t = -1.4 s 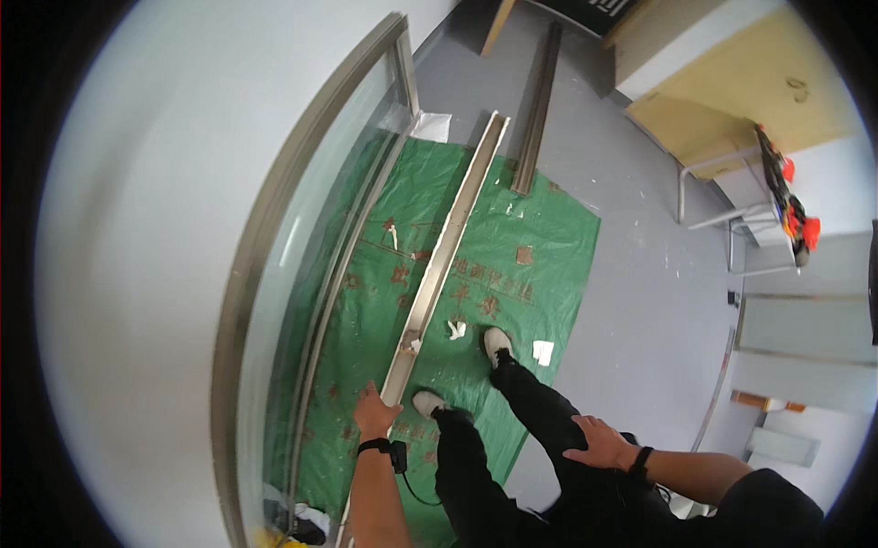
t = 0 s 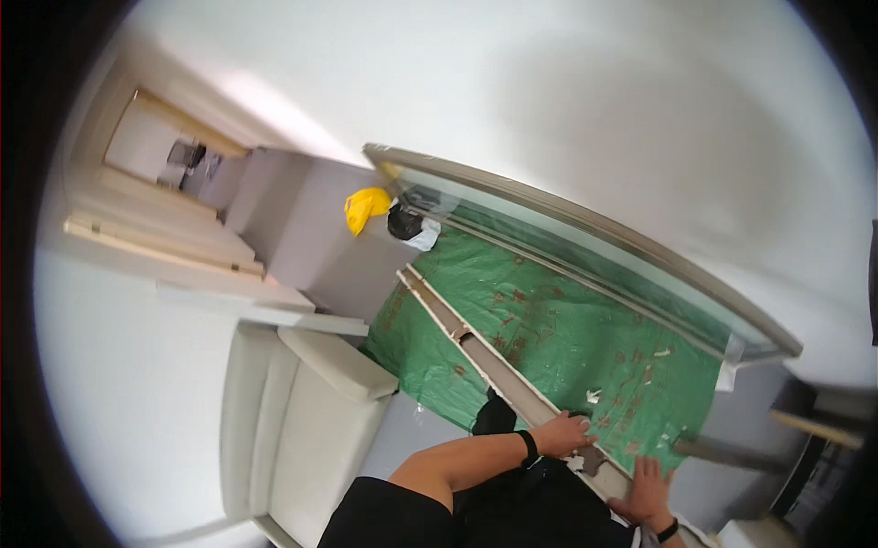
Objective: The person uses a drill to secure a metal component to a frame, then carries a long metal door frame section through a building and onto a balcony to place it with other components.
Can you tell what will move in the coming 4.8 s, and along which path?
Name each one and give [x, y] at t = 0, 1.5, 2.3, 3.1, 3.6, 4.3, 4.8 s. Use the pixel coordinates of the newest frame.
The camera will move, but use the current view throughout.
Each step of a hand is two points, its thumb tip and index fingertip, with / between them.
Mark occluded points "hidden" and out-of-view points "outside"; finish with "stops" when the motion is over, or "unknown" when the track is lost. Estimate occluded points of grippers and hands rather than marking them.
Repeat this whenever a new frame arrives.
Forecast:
long silver metal door frame section: [546, 418] [291, 185] [218, 154] [215, 156] [203, 155] [188, 164] [175, 186]
left hand: [571, 450]/[594, 434] [255, 168]/[263, 186] [210, 154]/[215, 158] [213, 176]/[216, 181] [203, 182]/[206, 185] [191, 188]/[192, 193] [184, 219]/[186, 224]
right hand: [609, 504]/[642, 458] [421, 227]/[417, 222] [246, 144]/[249, 150] [221, 154]/[227, 152] [209, 150]/[211, 150] [191, 157]/[195, 156] [181, 173]/[185, 172]

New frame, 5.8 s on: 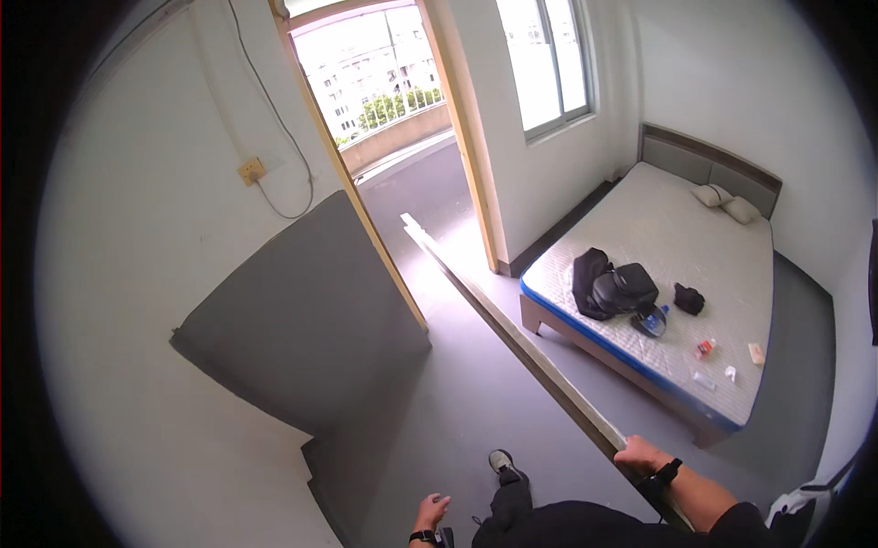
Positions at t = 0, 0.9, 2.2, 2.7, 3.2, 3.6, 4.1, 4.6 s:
long silver metal door frame section: [576, 404] [443, 177] [433, 112] [449, 101] [450, 86] [451, 82] [474, 95] [483, 101]
left hand: [450, 498]/[441, 496] [453, 190]/[440, 200] [433, 119]/[434, 116] [438, 92]/[438, 89] [444, 76]/[439, 71] [451, 71]/[448, 66] [472, 90]/[470, 84] [485, 108]/[484, 104]
right hand: [616, 460]/[623, 453] [490, 229]/[493, 229] [433, 155]/[449, 150] [440, 145]/[453, 142] [466, 141]/[478, 140] [478, 129]/[487, 129] [487, 128]/[495, 129] [491, 120]/[497, 122]

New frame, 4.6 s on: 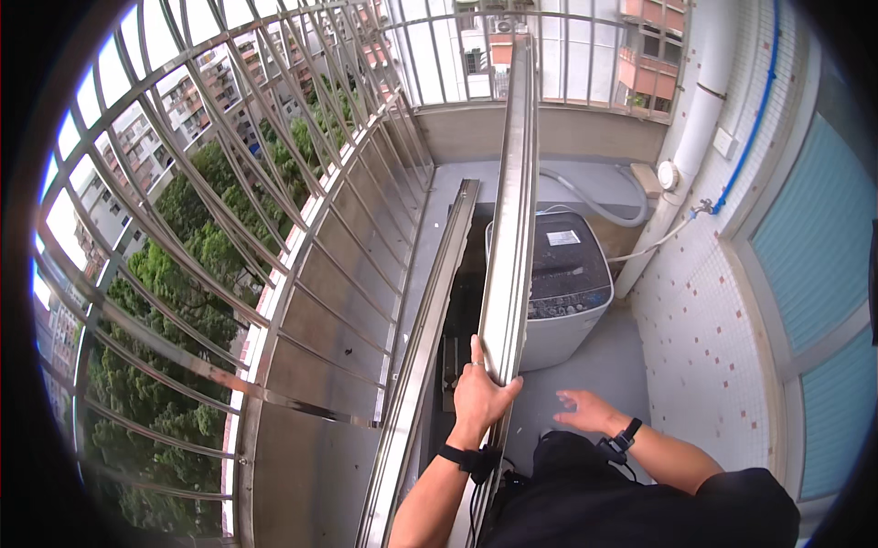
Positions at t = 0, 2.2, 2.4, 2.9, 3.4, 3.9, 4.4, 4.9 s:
long silver metal door frame section: [499, 363] [457, 327] [456, 319] [457, 297] stops
left hand: [517, 383]/[468, 341] [452, 492]/[428, 475] [440, 497]/[419, 479] [442, 488]/[408, 473] [475, 490]/[437, 501] [640, 534]/outside outside outside
right hand: [557, 417]/[559, 391] [466, 397]/[471, 404] [466, 394]/[471, 404] [494, 353]/[500, 359] [489, 374]/[493, 377] [528, 499]/[522, 496] outside unknown

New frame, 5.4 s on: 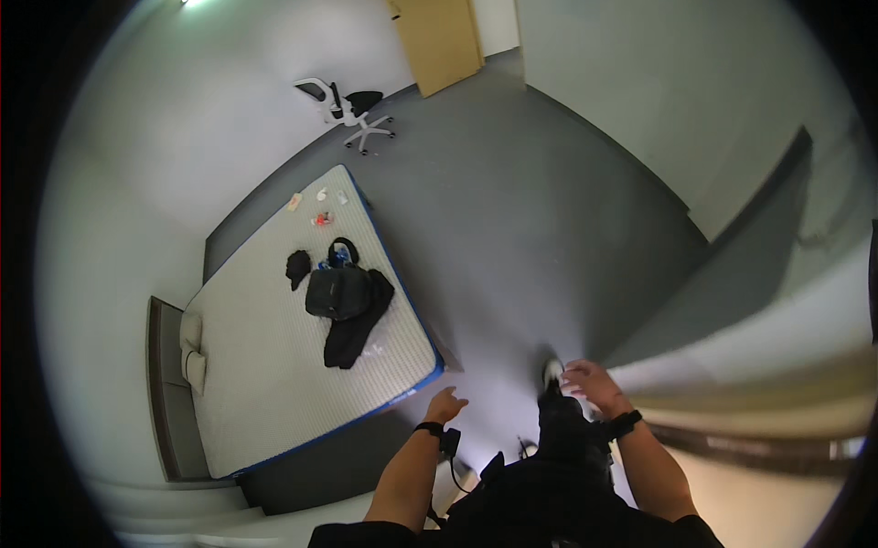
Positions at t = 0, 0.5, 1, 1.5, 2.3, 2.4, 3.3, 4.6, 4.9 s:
left hand: [467, 402]/[453, 390] [441, 389]/[437, 391] [416, 152]/[406, 155] [428, 128]/[428, 133] [442, 52]/[444, 51] [447, 53]/[448, 54] [544, 16]/[543, 18] [621, 14]/[619, 15] [633, 17]/[631, 18]
right hand: [568, 374]/[566, 369] [512, 157]/[514, 163] [564, 147]/[566, 151] [518, 73]/[521, 76] [496, 33]/[499, 36] [499, 32]/[501, 35] [576, 46]/[579, 51] [666, 14]/[667, 15] [685, 17]/[685, 18]

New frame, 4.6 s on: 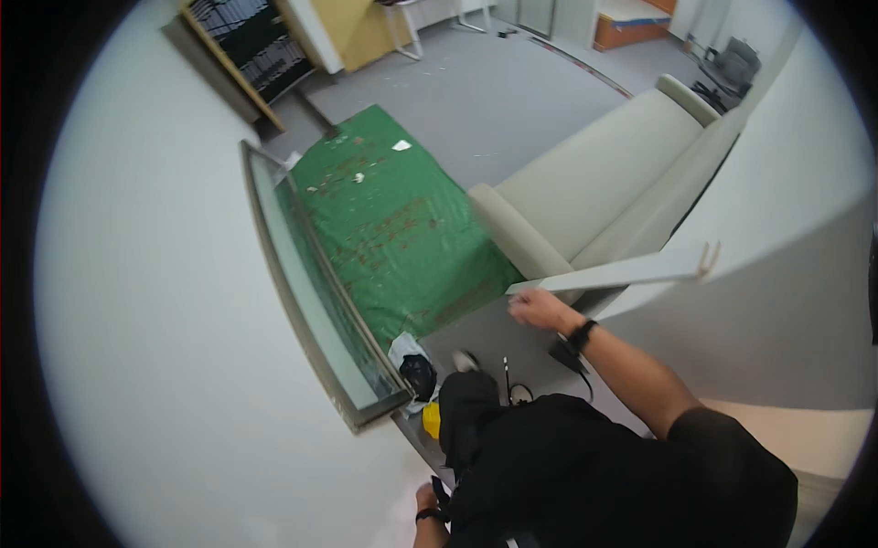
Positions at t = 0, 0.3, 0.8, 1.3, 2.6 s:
left hand: [441, 486]/[436, 485] [398, 418]/[398, 423] [395, 72]/[403, 73] [408, 15]/[411, 19] outside
right hand: [515, 313]/[519, 314] [462, 169]/[466, 174] [407, 36]/[407, 40] [408, 11]/[409, 12] outside

